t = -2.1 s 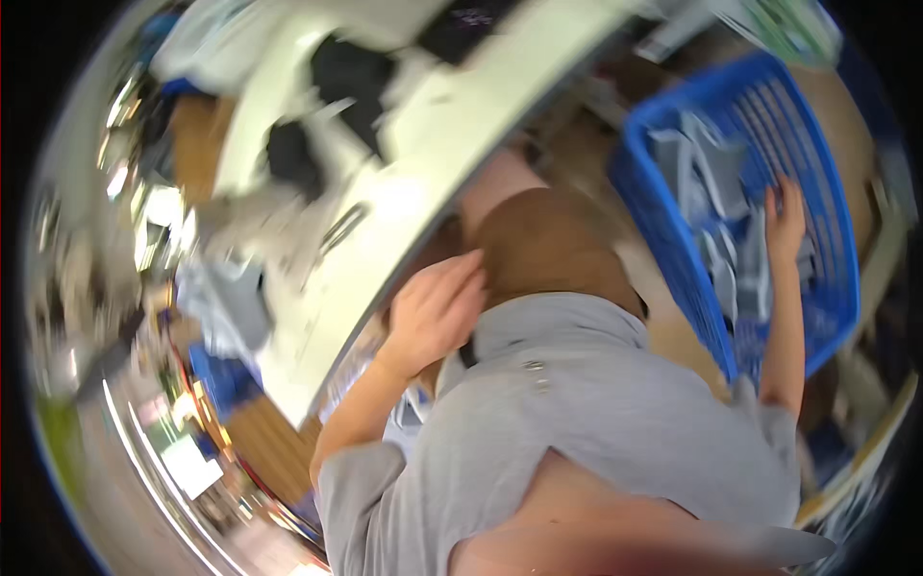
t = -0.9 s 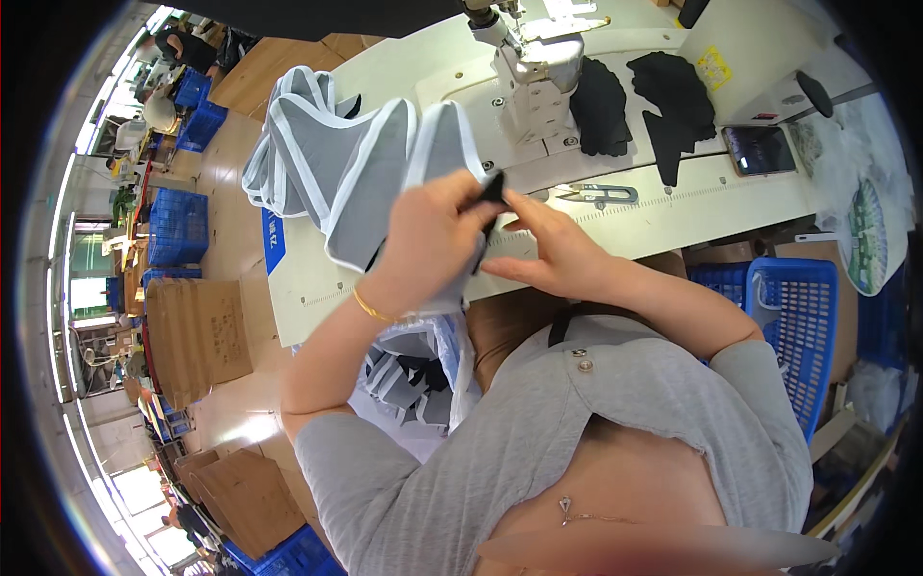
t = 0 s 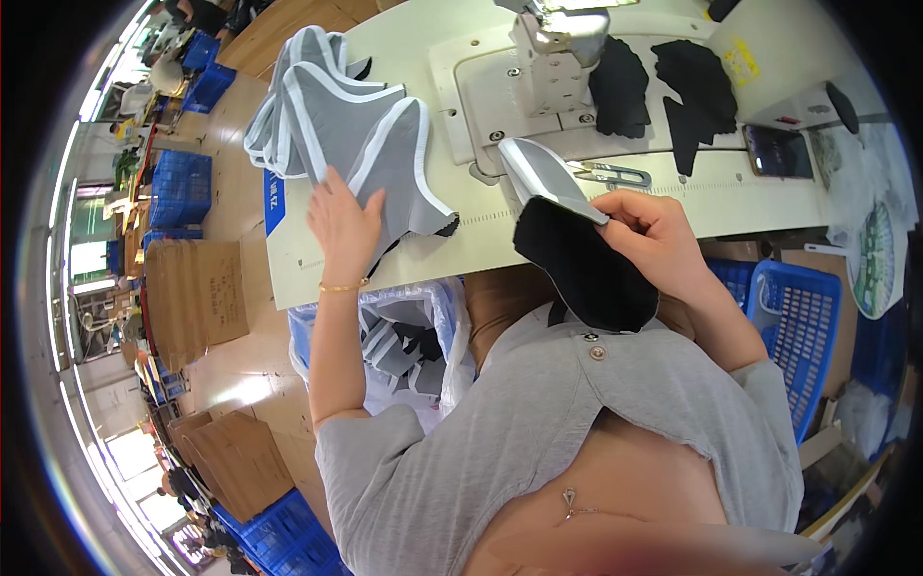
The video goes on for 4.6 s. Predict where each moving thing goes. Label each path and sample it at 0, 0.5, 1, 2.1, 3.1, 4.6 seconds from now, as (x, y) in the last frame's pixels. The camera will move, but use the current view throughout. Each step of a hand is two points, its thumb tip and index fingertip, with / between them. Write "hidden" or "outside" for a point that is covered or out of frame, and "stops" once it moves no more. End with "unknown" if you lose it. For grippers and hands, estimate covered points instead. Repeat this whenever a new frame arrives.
grey shoe upper with white trim and black lining: (570, 238) (555, 243) (540, 226) (543, 246) (573, 242) (607, 269)
stack of grey shoe uppers with white trim: (350, 144) (334, 114) (352, 123) stops
metal thread snips: (611, 174) (611, 174) (611, 174) (670, 149) (697, 111) (610, 188)
black fabric piece: (684, 134) (684, 134) (684, 134) (684, 134) (671, 130) (572, 247)
left hand: (380, 188)/(349, 166) (343, 127)/(326, 120) (476, 222)/(482, 188) (520, 188)/(514, 197) (547, 180)/(556, 186) (556, 191)/(569, 185)
right hand: (601, 224)/(585, 214) (584, 239)/(569, 228) (565, 197)/(552, 176) (663, 176)/(663, 165) (689, 120)/(699, 111) (591, 205)/(606, 200)

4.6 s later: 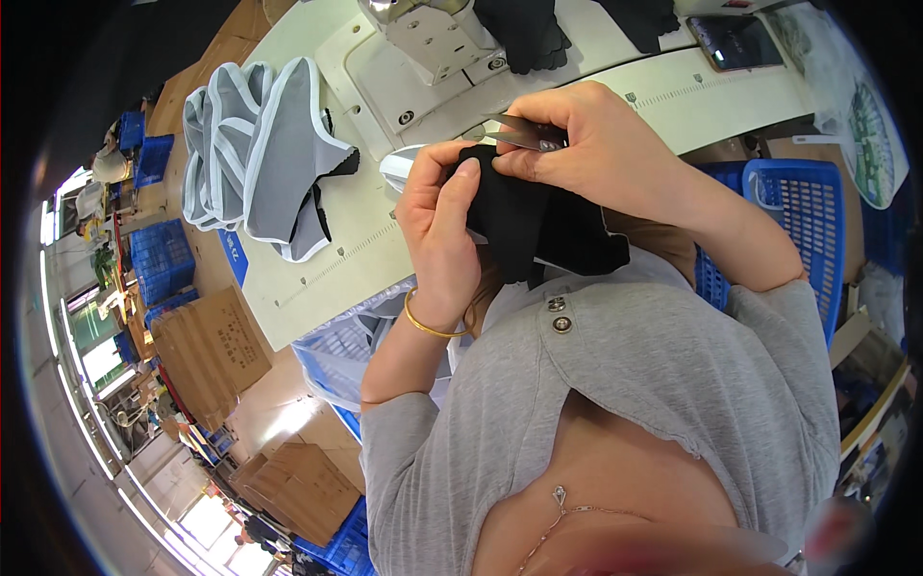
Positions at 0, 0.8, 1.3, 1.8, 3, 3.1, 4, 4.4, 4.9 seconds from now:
grey shoe upper with white trim and black lining: (555, 230) (552, 230) (512, 217) (435, 170) (387, 171) (414, 173) (449, 166) (451, 170) (440, 170)
metal thread snips: (528, 134) (564, 137) (527, 121) (490, 14) (446, 12) (464, 13) (503, 41) (507, 43) (494, 50)
black fabric piece: (508, 216) (492, 209) (458, 174) (372, 69) (378, 76) (399, 69) (430, 80) (433, 82) (431, 90)
left hand: (464, 161)/(480, 146) (451, 156)/(457, 148) (440, 126)/(439, 120) (359, 8)/(364, 3) (337, 23)/(294, 9) (340, 58)/(297, 23) (393, 70)/(404, 30) (398, 69)/(400, 47) (378, 71)/(400, 47)
right hand: (513, 161)/(531, 147) (531, 164)/(539, 153) (494, 142)/(487, 135) (439, 39)/(466, 59) (411, 37)/(465, 55) (425, 36)/(472, 53) (474, 85)/(438, 65) (476, 88)/(444, 67) (466, 89)/(446, 82)

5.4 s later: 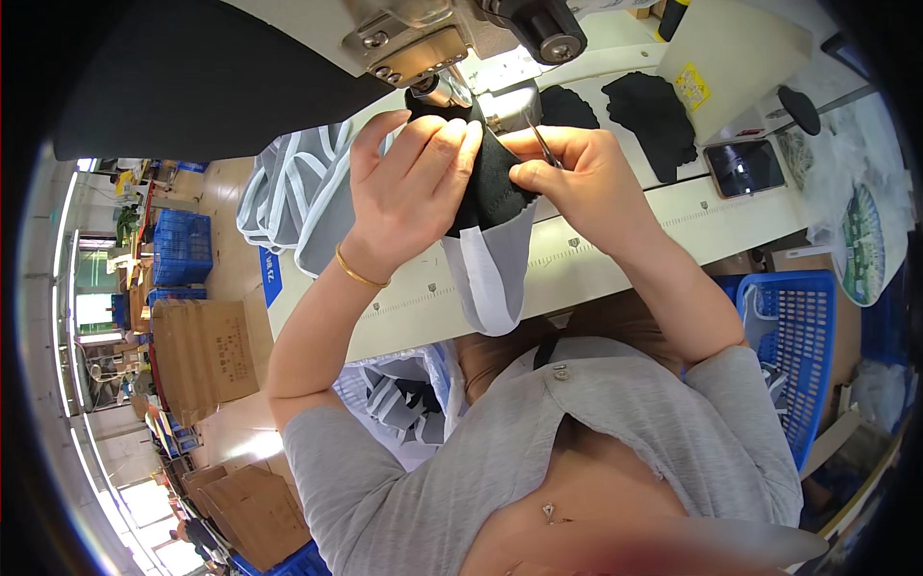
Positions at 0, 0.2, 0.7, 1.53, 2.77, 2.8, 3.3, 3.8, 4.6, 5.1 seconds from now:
grey shoe upper with white trim and black lining: (483, 238) (482, 229) (487, 220) (487, 299) (492, 279) (492, 277) (490, 275) (489, 275) (489, 283) (481, 288)
metal thread snips: (544, 145) (539, 137) (538, 125) (517, 278) (565, 229) (566, 226) (593, 106) (597, 106) (607, 89) (603, 174)
black fabric piece: (487, 173) (486, 164) (483, 155) (494, 250) (511, 250) (511, 248) (533, 246) (533, 245) (529, 245) (514, 249)
black fabric piece: hidden hidden hidden hidden hidden hidden (568, 143) (569, 141) (578, 153) (574, 252)
left hand: (461, 154)/(469, 135) (455, 149)/(465, 125) (450, 135)/(455, 120) (455, 191)/(439, 196) (460, 242)/(465, 242) (461, 232)/(467, 236) (495, 223)/(484, 221) (498, 219)/(491, 221) (492, 221)/(484, 219) (482, 223)/(482, 221)
right hand: (516, 166)/(494, 148) (511, 155)/(489, 145) (507, 142)/(496, 135) (509, 243)/(484, 215) (538, 215)/(550, 216) (537, 216)/(549, 217) (573, 114)/(582, 102) (575, 118)/(589, 106) (578, 111)/(580, 107) (566, 201)/(563, 185)

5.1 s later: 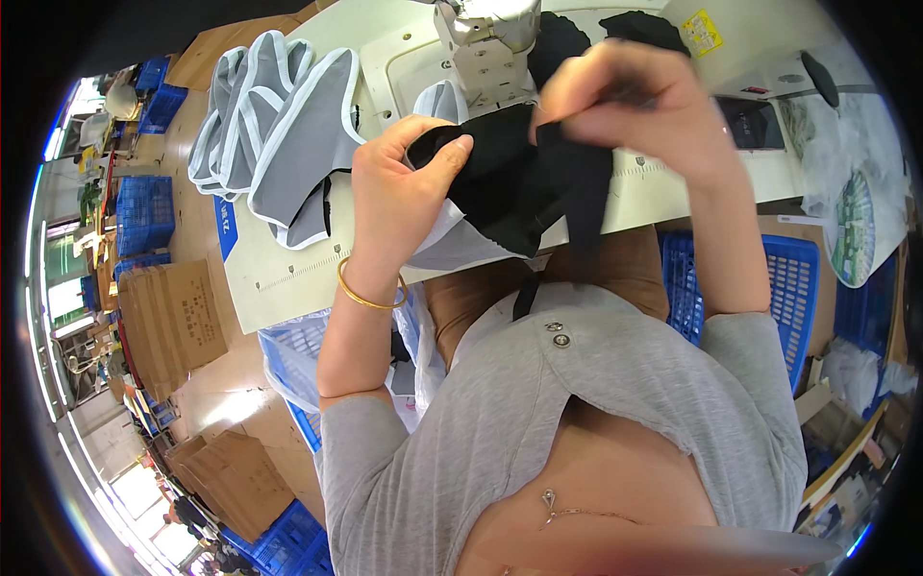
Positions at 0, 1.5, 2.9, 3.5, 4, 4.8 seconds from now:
grey shoe upper with white trim and black lining: (461, 219) (462, 232) (345, 76) (328, 57) (325, 23) (351, 15)
metal thread snips: (623, 94) (585, 93) (563, 56) (550, 58) (538, 64) (542, 92)
black fabric piece: (502, 176) (530, 232) (413, 124) (375, 106) hidden hidden
black fabric piece: (580, 180) (506, 165) (432, 56) (418, 53) (467, 23) (434, 25)
left hand: (466, 144)/(466, 143) (471, 150)/(469, 143) outside outside (455, 87)/(467, 46) (441, 96)/(465, 55)
right hand: (576, 118)/(572, 101) (537, 113)/(548, 117) (505, 55)/(503, 60) (491, 57)/(495, 64) (486, 58)/(486, 55) (502, 122)/(464, 65)

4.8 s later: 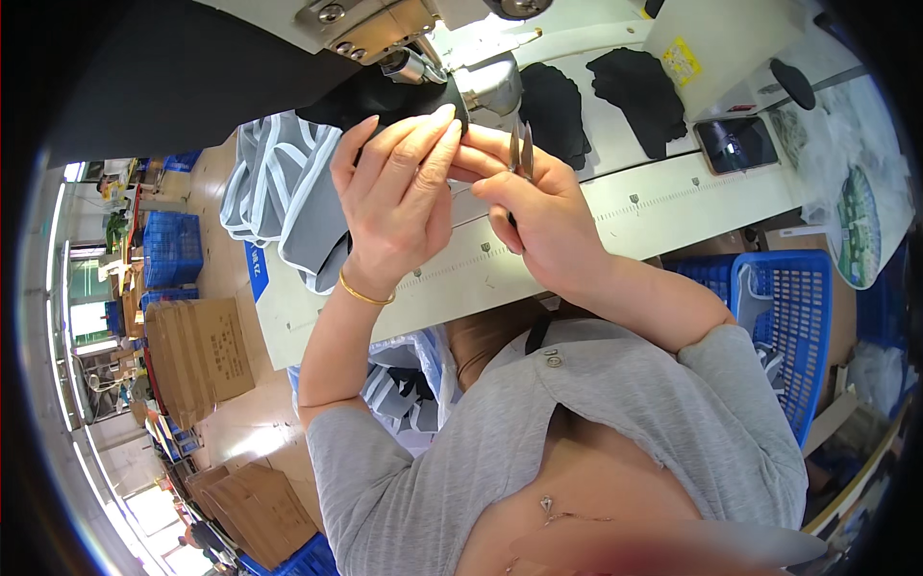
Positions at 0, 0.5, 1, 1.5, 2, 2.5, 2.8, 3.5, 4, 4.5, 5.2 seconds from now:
grey shoe upper with white trim and black lining: (353, 101) (368, 92) (361, 84) (412, 152) (374, 295) (524, 268) (511, 280) (507, 277) (501, 270) (509, 277) (499, 292)
metal thread snips: (521, 156) (513, 135) (494, 128) (437, 193) (530, 196) (510, 192) (538, 163) (531, 199) (543, 207) (536, 278) (529, 234)
black fabric piece: hidden hidden hidden hidden (401, 266) (541, 249) (509, 205) (462, 211) (473, 196) (472, 191) (492, 192)
black fabric piece: (425, 101) (439, 87) (428, 128) (420, 166) (413, 200) (469, 186) (482, 201) (481, 197) (475, 229) (469, 260) (474, 267)
left hand: (436, 167)/(452, 130) (428, 145)/(444, 103) (418, 131)/(428, 93) (344, 35)/(345, 36) (347, 226)/(333, 231) (464, 204)/(433, 156) (472, 237)/(464, 225) (468, 239)/(465, 229) (450, 236)/(442, 214) (458, 236)/(459, 240) (459, 244)/(456, 233)
right hand: (488, 187)/(453, 138) (477, 177)/(437, 117) (455, 167)/(428, 102) (440, 185)/(413, 156) (484, 178)/(465, 162) (503, 223)/(489, 207) (508, 209)/(497, 199) (498, 248)/(504, 238) (498, 240)/(513, 229) (519, 259)/(489, 247) (499, 245)/(501, 229)

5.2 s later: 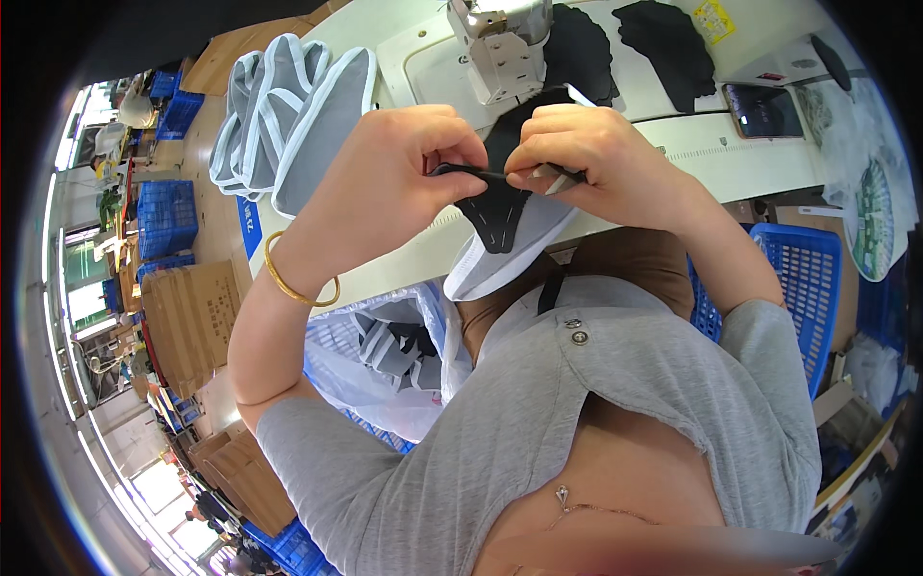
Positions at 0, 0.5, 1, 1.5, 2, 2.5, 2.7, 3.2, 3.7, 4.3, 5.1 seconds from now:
grey shoe upper with white trim and black lining: (522, 238) (534, 250) (506, 222) (480, 151) (480, 151) (480, 147) (479, 146) (515, 137) (514, 128) (505, 106) (514, 97)
metal thread snips: (557, 176) (577, 182) (576, 139) (569, 38) (571, 44) (571, 38) (566, 41) (565, 52) (570, 47) (578, 33) (588, 30)
black fabric piece: (516, 127) (542, 147) hidden hidden hidden hidden hidden hidden hidden hidden hidden
black fabric piece: (493, 209) (494, 217) (470, 150) (453, 63) (455, 63) (455, 60) (454, 59) (446, 17) (445, 22) (435, 11) (423, 14)
left hand: (478, 182)/(474, 170) (476, 183)/(469, 171) (456, 95)/(457, 96) (454, 8)/outside (451, 14)/(422, 9) (446, 10)/outside (441, 6)/outside (488, 103)/(490, 46) (491, 106)/(487, 48) (465, 45)/(460, 20) (471, 62)/(479, 26)
right hand: (522, 186)/(525, 168) (530, 202)/(535, 187) (517, 155)/(530, 143) (506, 47)/(519, 69) (508, 51)/(524, 73) (507, 44)/(525, 69) (504, 46)/(521, 68) (504, 58)/(502, 72) (509, 51)/(503, 67) (518, 38)/(517, 52) (528, 33)/(527, 54)

